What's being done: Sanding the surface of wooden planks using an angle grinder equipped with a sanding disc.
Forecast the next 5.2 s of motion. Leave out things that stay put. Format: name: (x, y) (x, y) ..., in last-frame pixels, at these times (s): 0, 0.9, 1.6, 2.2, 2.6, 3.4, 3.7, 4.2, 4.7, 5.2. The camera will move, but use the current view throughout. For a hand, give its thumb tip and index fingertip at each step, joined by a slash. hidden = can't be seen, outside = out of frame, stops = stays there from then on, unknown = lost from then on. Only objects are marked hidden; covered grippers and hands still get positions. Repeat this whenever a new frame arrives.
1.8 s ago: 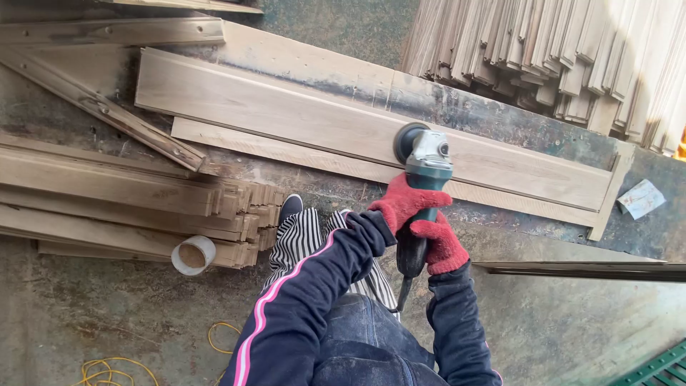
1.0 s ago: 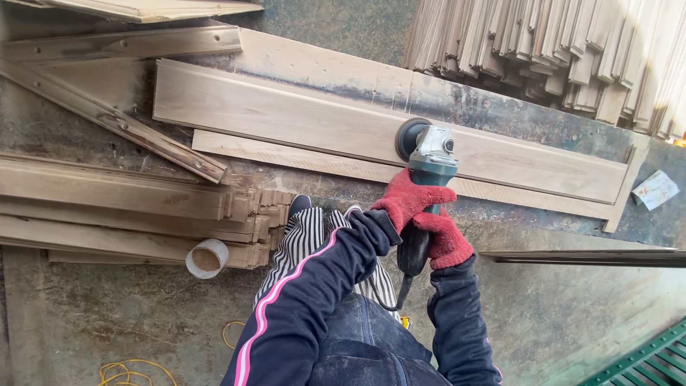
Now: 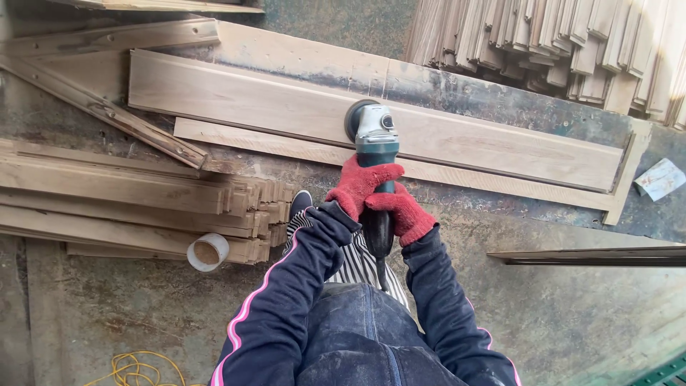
teal angle grinder with sanding disc: (376, 169) (340, 165) (345, 170) (339, 174) (398, 169) (229, 139) (286, 140) (363, 152) (190, 140) (300, 141)
left hand: (398, 172)/(381, 160) (361, 163)/(348, 154) (365, 169)/(352, 159) (370, 174)/(358, 164) (418, 170)/(405, 158) (250, 129)/(245, 124) (300, 135)/(296, 128) (367, 159)/(358, 143) (202, 129)/(200, 123) (308, 139)/(303, 129)
right hand: (363, 203)/(369, 187) (324, 201)/(331, 183) (331, 210)/(337, 191) (339, 207)/(344, 191) (393, 202)/(395, 188) (211, 179)/(221, 160) (276, 178)/(279, 159) (369, 187)/(368, 175) (180, 178)/(195, 160) (297, 181)/(303, 163)

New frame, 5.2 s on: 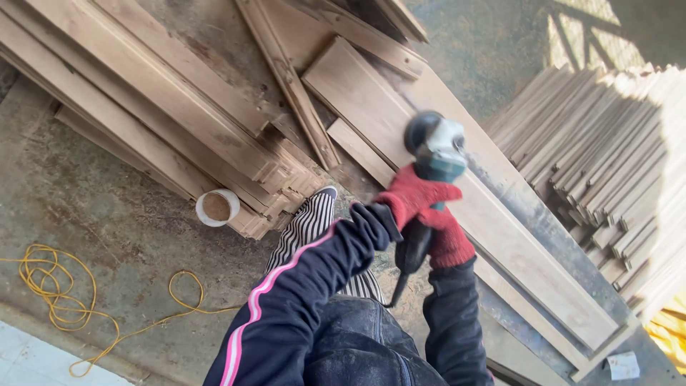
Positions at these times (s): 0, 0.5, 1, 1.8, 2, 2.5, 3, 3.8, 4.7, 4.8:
teal angle grinder with sanding disc: (434, 181) (493, 254) (397, 164) (470, 231) (490, 255) (418, 193) (337, 154) (464, 251) (345, 145) (344, 146)
left hand: (459, 192)/(438, 172) (517, 271)/(497, 246) (415, 170)/(402, 158) (490, 252)/(475, 227) (507, 270)/(494, 245) (435, 206)/(423, 184) (358, 155)/(347, 138) (480, 276)/(465, 247) (361, 151)/(351, 137) (361, 152)/(350, 139)
right hand: (411, 210)/(412, 194) (477, 277)/(472, 266) (381, 197)/(382, 179) (454, 259)/(452, 246) (475, 277)/(469, 268) (402, 223)/(403, 209) (325, 191)/(326, 172) (450, 280)/(446, 269) (327, 179)/(339, 164) (326, 182)/(337, 167)

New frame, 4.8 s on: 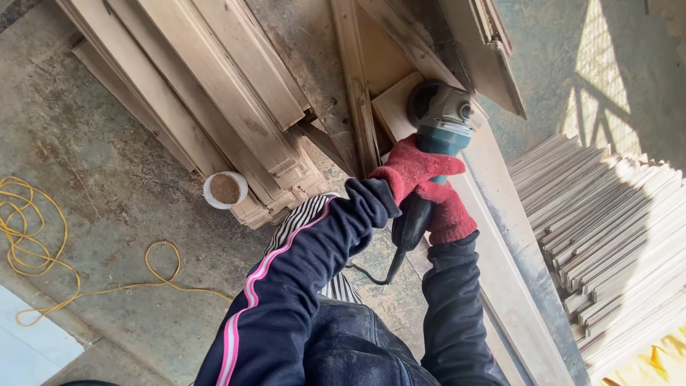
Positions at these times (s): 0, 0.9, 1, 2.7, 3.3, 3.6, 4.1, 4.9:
teal angle grinder with sanding disc: (436, 153) (488, 287) (483, 269) (485, 214) (478, 211) (445, 171) (501, 317) (464, 227)
left hand: (456, 165)/(438, 147) (513, 307)/(498, 284) (512, 293)/(494, 265) (487, 199)/(473, 188) (481, 188)/(466, 182) (466, 176)/(445, 166) (512, 321)/(505, 316) (473, 230)/(455, 212)
right hand: (412, 183)/(418, 171) (462, 305)/(456, 292) (457, 287)/(452, 274) (455, 228)/(451, 215) (437, 233)/(432, 219) (436, 198)/(432, 187) (477, 321)/(476, 313) (460, 252)/(452, 239)

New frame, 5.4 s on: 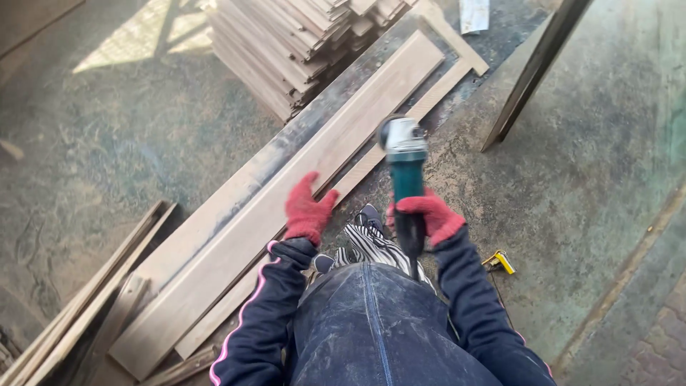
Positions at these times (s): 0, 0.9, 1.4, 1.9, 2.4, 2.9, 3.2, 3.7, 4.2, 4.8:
teal angle grinder with sanding disc: (407, 180) (573, 192) (550, 117) (485, 96) (384, 99) (371, 102) (377, 100) (325, 111) (268, 194) (190, 300)
long wide wooden plank: (277, 204) (302, 59) (250, 55) (149, 47) (236, 221) (250, 215) (255, 205) (259, 186) (243, 216) (212, 246)
left hand: (337, 193)/(318, 173) (282, 106)/(271, 102) unknown
right hand: (395, 208)/(392, 196) (549, 217)/(533, 192) (534, 151)/(510, 129) (475, 135)/(450, 112) (382, 133)/(369, 117) (375, 131)/(363, 121) (382, 131)/(362, 122) (344, 138)/(322, 131) (292, 222)/(273, 210) (218, 319)/(210, 301)

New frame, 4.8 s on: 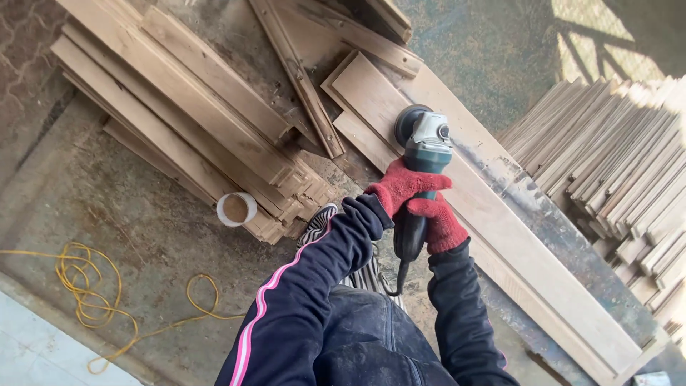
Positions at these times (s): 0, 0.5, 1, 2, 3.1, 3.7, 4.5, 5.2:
teal angle grinder with sanding disc: (422, 175) (434, 179) (408, 143) (390, 128) (488, 202) (481, 212) (356, 107) (499, 241)
left hand: (445, 183)/(432, 165) (452, 188)/(440, 171) (427, 150)/(416, 138) (404, 129)/(397, 122) (511, 212)/(494, 195) (501, 219)/(488, 198) (375, 109)/(366, 101) (520, 256)/(504, 232)
right hand: (409, 209)/(412, 188) (421, 207)/(424, 194) (393, 169)/(397, 157) (382, 157)/(386, 151) (482, 223)/(474, 219) (478, 234)/(471, 229) (343, 125)/(346, 120) (491, 257)/(484, 256)

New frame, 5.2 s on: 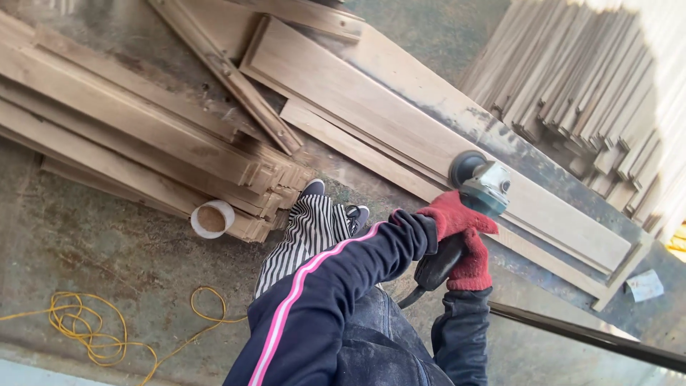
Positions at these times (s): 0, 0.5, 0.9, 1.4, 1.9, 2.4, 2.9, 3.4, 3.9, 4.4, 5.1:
teal angle grinder with sanding disc: (472, 211) (421, 182) (326, 140) (351, 154) (350, 164) (434, 206) (369, 161) (432, 186) (419, 181) (396, 181) (416, 185)
left hand: (493, 230)/(475, 203) (438, 192)/(425, 171) (346, 140)/(335, 126) (371, 159)/(359, 141) (375, 166)/(361, 150) (452, 216)/(440, 194) (394, 158)/(377, 146) (456, 196)/(437, 174) (446, 187)/(431, 172) (422, 184)/(406, 167) (442, 191)/(426, 174)
right hand: (467, 226)/(460, 226) (420, 203)/(417, 199) (318, 162)/(322, 154) (341, 174)/(342, 165) (344, 186)/(344, 175) (428, 223)/(424, 220) (365, 174)/(361, 169) (431, 207)/(424, 201) (410, 195)/(415, 189) (391, 198)/(387, 190) (412, 202)/(408, 197)

